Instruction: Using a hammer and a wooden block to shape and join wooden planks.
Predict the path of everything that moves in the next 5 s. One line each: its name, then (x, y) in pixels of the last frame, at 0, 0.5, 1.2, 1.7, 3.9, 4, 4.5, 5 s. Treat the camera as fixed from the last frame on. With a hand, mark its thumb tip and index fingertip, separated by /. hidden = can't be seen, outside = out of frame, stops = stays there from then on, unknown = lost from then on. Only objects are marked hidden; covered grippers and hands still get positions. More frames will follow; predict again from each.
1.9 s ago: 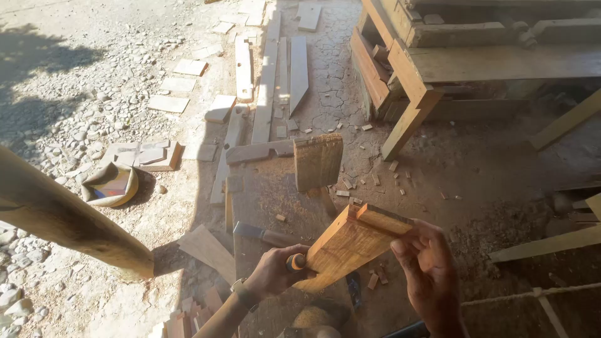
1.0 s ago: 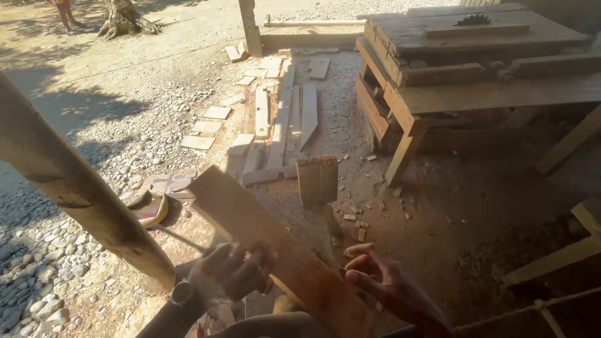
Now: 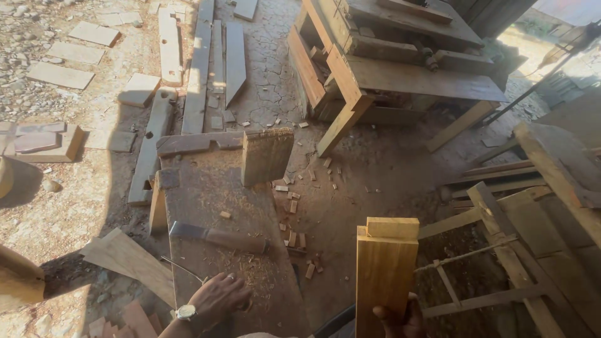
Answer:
golden wooden plank with tenon: (385, 280) (383, 276) (390, 233) (233, 209) (167, 250) stops
orange and black screwdriver: (207, 282) (219, 284) (223, 293) (169, 297) (169, 297) (169, 297) (169, 297) (282, 295)
left hand: (242, 301)/(244, 297) (249, 298)/(246, 288) (258, 309)/(256, 280) (224, 266)/(170, 219) outside outside outside outside
right hand: (380, 312)/(390, 300) (375, 307)/(388, 288) (401, 278)/(395, 266) (224, 235)/(208, 205) unknown

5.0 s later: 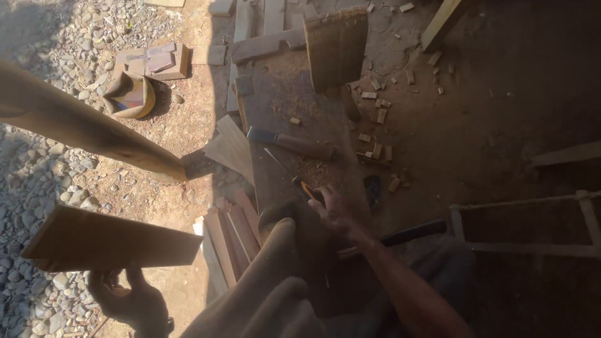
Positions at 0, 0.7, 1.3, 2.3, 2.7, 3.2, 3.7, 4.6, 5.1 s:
tan wooden plank with tenon: (113, 241) (238, 197) (237, 230) (238, 217) (227, 216) (224, 211) stops
orange and black screwdriver: (302, 186) (419, 193) (393, 189) (319, 177) (323, 178) stops
wide chisel with wooden handle: (293, 144) (293, 144) (293, 144) (293, 144) (293, 144) (279, 138) (298, 88) (294, 118) (294, 120)
left hand: (212, 269)/(226, 250) (259, 188)/(268, 171) (246, 211)/(234, 199) (232, 212)/(222, 230) (240, 192)/(229, 195) (294, 152)/(302, 133) (303, 123)/(299, 73) (319, 131)/(316, 123) (316, 129)/(312, 123)
right hand: (316, 200)/(318, 189) (417, 216)/(416, 210) (390, 212)/(390, 203) (329, 195)/(333, 181) (305, 203)/(285, 186) (351, 235)/(347, 216) (349, 196)/(371, 151) (311, 184)/(311, 177) (301, 180)/(299, 176)

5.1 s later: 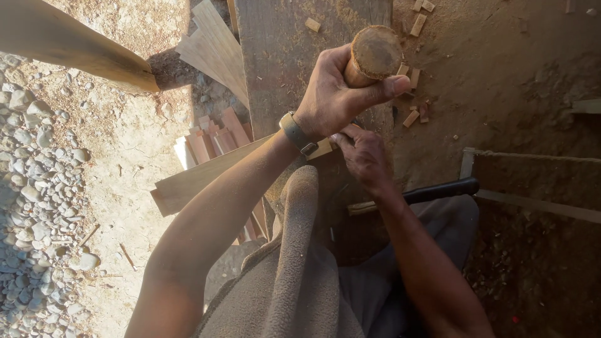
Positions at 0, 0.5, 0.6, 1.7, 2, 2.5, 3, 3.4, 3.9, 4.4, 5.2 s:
wide chisel with wooden handle: (367, 69) (363, 62) (363, 64) (361, 63) (355, 69) (352, 85) (361, 101) (363, 102) (360, 101) (362, 104) (339, 89)
claw hammer with black grip: (408, 198) (408, 198) (408, 198) (408, 198) (408, 198) (401, 199) (424, 235) (445, 213) (463, 205) (466, 181) (426, 132)
left hand: (400, 91)/(389, 76) (399, 81)/(387, 68) (399, 84)/(388, 69) (395, 85)/(387, 71) (388, 84)/(375, 73) (381, 100)/(368, 98) (384, 115)/(371, 110) (383, 118)/(369, 115) (382, 116)/(368, 111) (384, 118)/(370, 113) (350, 112)/(340, 86)
right hand: (333, 137)/(331, 130) (336, 137)/(334, 130) (335, 138)/(335, 135) (331, 136)/(330, 132) (340, 151)/(339, 137) (377, 201)/(380, 197) (407, 236)/(414, 222) (431, 227)/(438, 224) (436, 213)/(450, 211) (441, 195)/(461, 195) (436, 164)/(439, 147)

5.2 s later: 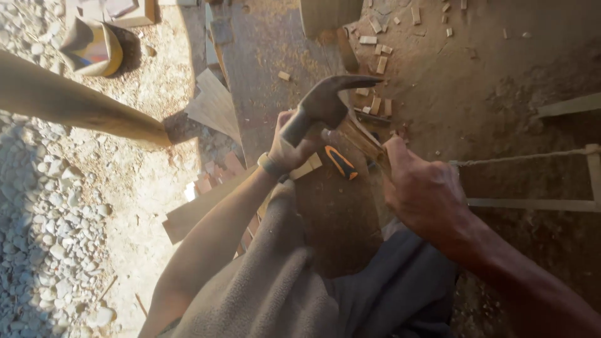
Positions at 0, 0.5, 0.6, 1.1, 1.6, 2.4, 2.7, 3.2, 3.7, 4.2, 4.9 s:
wide chisel with wooden handle: (310, 130) (314, 148) (313, 148) (311, 137) (304, 143) (307, 150) (309, 153) (326, 117) (330, 113) (329, 111) (327, 109)
claw hammer with black grip: (378, 153) (378, 162) (394, 156) (401, 147) (395, 145) (441, 152) (394, 179) (425, 218) (424, 228) (419, 229) (416, 232)
left hand: (323, 147)/(312, 128) (333, 156)/(334, 132) (332, 147)/(320, 144) (333, 145)/(326, 138) (323, 148)/(317, 139) (325, 148)/(319, 149) (327, 143)/(332, 120) (354, 126)/(343, 131) (355, 126)/(344, 129) (353, 125)/(343, 127) (352, 123)/(342, 124)
right hand: (392, 178)/(392, 164) (396, 183)/(391, 165) (403, 172)/(403, 160) (412, 164)/(417, 155) (393, 165)/(398, 152) (408, 171)/(410, 163) (395, 188)/(391, 184) (413, 235)/(422, 233) (416, 244)/(425, 246) (411, 248)/(419, 245) (409, 251)/(418, 249)

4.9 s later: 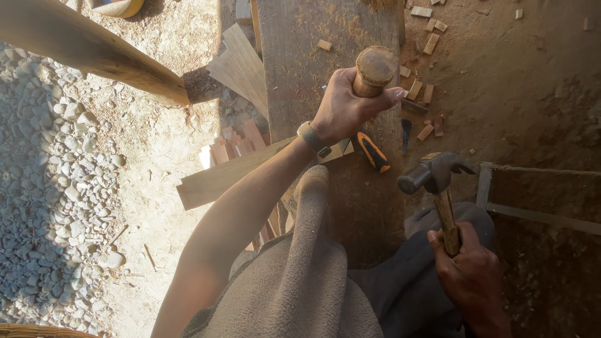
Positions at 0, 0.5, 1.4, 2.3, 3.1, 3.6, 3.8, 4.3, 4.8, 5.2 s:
wide chisel with wooden handle: (371, 77) (373, 76) (371, 77) (370, 121) (339, 113) (346, 110) (369, 101) (395, 98) (391, 99) (392, 106)
claw hammer with black grip: (449, 225) (447, 226) (443, 227) (447, 208) (467, 178) (491, 165) (471, 181) (468, 201) (463, 205) (465, 197)
left hand: (400, 97)/(385, 97) (400, 97)/(385, 97) (399, 98)/(385, 98) (394, 134)/(380, 131) (368, 132)/(358, 130) (372, 125)/(363, 107) (392, 119)/(383, 116) (416, 116)/(400, 118) (413, 117)/(397, 118) (413, 124)/(400, 121)
right hand: (432, 241)/(441, 240) (430, 243)/(439, 240) (428, 245)/(437, 243) (429, 217)/(442, 216) (457, 191)/(474, 185) (478, 179)/(492, 168) (460, 196)/(473, 191) (453, 212)/(463, 209) (448, 216)/(455, 216) (449, 211)/(457, 211)

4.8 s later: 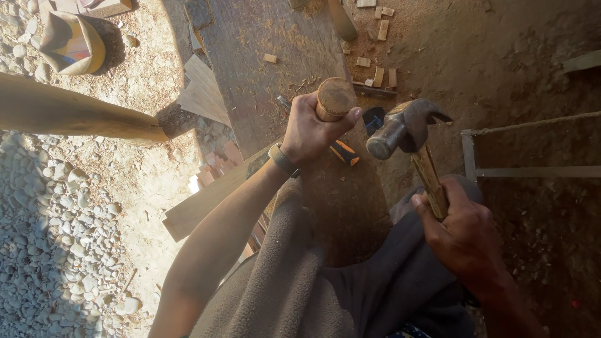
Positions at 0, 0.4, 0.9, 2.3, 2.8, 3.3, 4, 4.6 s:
wide chisel with wooden handle: (332, 103) (335, 110) (320, 115) hidden hidden (332, 133) (333, 131) (321, 128)
claw hammer with black grip: (432, 188) (431, 181) (406, 163) (409, 185) (384, 177) (394, 163) (397, 159) (395, 150)
left hand: (356, 116)/(344, 119) (358, 122)/(347, 122) (350, 139)/(340, 132) (330, 161)/(331, 140) (344, 134)/(352, 104) (352, 142)/(351, 128) (367, 138)/(344, 136) (339, 136)/(332, 115)
right hand: (419, 203)/(427, 200) (418, 198)/(427, 195) (411, 183)/(418, 177) (414, 190)/(422, 184) (399, 184)/(394, 171) (410, 177)/(410, 162) (417, 170)/(406, 158) (416, 165)/(413, 147)

